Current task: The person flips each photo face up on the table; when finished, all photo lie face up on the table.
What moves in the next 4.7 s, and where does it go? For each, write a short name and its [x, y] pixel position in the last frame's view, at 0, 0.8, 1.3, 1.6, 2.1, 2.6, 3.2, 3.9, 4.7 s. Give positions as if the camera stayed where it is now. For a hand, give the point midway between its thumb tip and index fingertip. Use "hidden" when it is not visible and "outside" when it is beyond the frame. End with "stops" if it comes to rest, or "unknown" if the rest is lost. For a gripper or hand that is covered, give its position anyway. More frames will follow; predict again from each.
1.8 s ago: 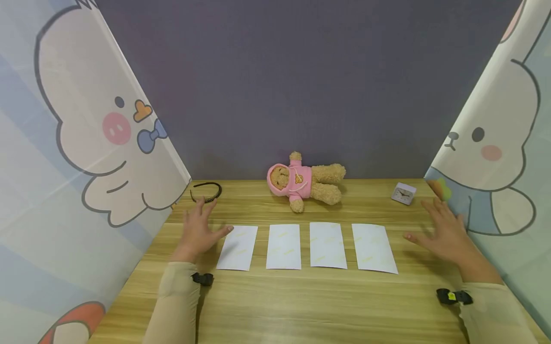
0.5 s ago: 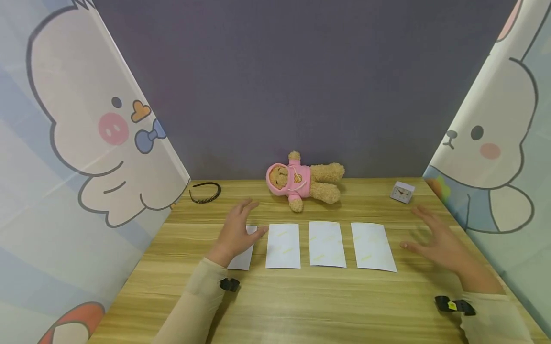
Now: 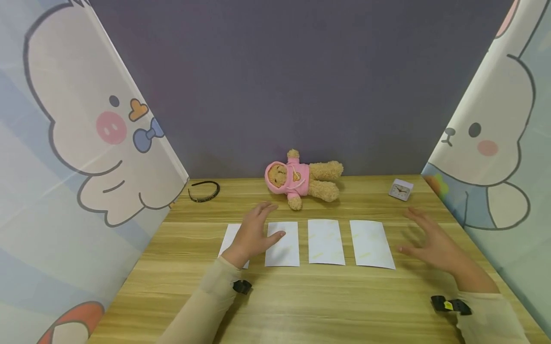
left hand: [280, 222] [315, 235] [331, 244] [339, 247] [349, 251] [357, 254] [359, 258] [359, 264] [361, 268]
right hand: [407, 233] [399, 245] [393, 253] [390, 258] [388, 260] [387, 261] [385, 261] [383, 263] [385, 266]

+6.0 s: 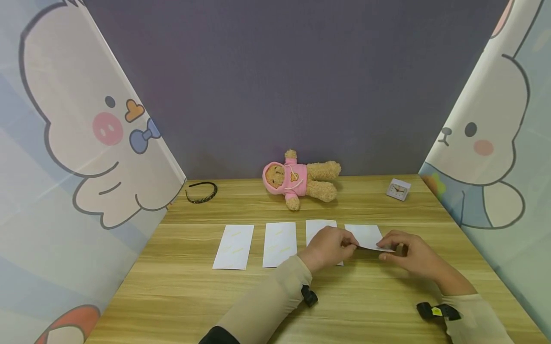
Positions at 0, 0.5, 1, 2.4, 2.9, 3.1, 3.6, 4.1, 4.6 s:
autumn forest photo: [368, 237] [372, 240] [375, 240] [379, 228] [379, 222] [378, 220] [377, 221] [376, 224] [374, 228]
left hand: [361, 252] [363, 246] [363, 241] [361, 240] [361, 234] [360, 234] [361, 236] [362, 237] [363, 245]
right hand: [384, 256] [390, 251] [391, 249] [398, 245] [396, 240] [397, 237] [399, 231] [399, 230] [396, 235]

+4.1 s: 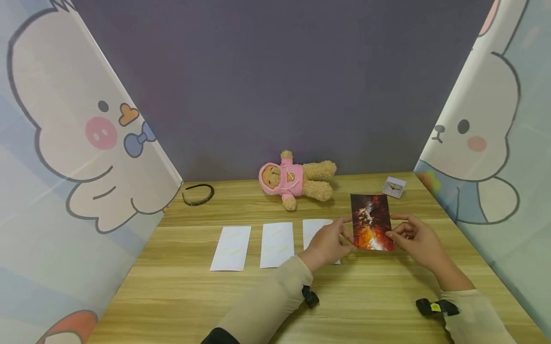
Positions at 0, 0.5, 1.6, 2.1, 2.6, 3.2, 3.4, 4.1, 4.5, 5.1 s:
autumn forest photo: [372, 222] [370, 226] [373, 232] [377, 243] [378, 244] [374, 226] [373, 223] [376, 224] [376, 225] [373, 232]
right hand: [394, 228] [392, 232] [399, 227] [402, 226] [401, 224] [406, 223] [405, 223] [401, 228] [403, 226] [396, 230]

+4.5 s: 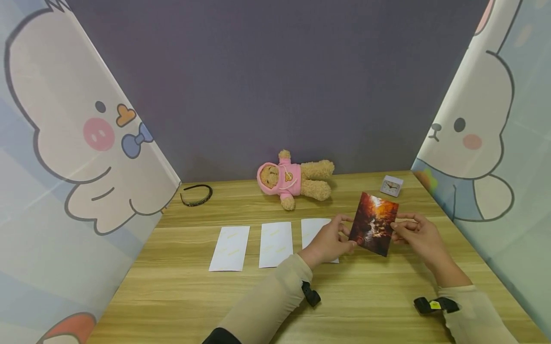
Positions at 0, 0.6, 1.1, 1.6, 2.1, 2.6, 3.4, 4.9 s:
autumn forest photo: [374, 224] [371, 231] stops
left hand: [360, 235] [359, 241] [357, 247] [357, 250] [357, 252] [357, 253] [348, 240] [313, 257]
right hand: [400, 224] [393, 228] [390, 233] [389, 237] [390, 241] [390, 243] [384, 234] [337, 249]

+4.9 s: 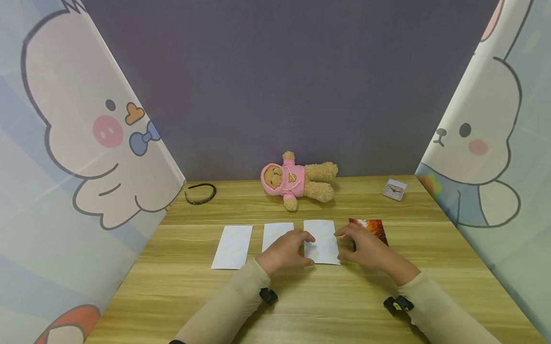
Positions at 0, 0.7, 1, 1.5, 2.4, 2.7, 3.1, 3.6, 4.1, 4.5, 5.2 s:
blue sunset photo: [321, 242] [321, 240] [322, 240] [322, 241] [322, 238] [322, 237] [322, 236] [324, 235] [328, 235] [327, 234] [326, 230]
left hand: [314, 258] [317, 263] [316, 263] [317, 263] [317, 258] [318, 255] [318, 253] [320, 246] [322, 239] [321, 236] [315, 235]
right hand: [339, 250] [333, 259] [332, 260] [333, 262] [333, 260] [333, 260] [335, 258] [337, 253] [341, 247] [339, 243] [342, 241]

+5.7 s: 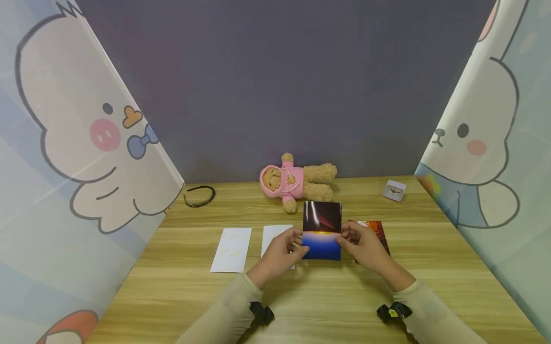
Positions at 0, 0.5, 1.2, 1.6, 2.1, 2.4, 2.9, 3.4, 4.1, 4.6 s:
blue sunset photo: [322, 231] [320, 233] [323, 237] [322, 244] [324, 251] [321, 242] [319, 234] [319, 235] [320, 244] [319, 241]

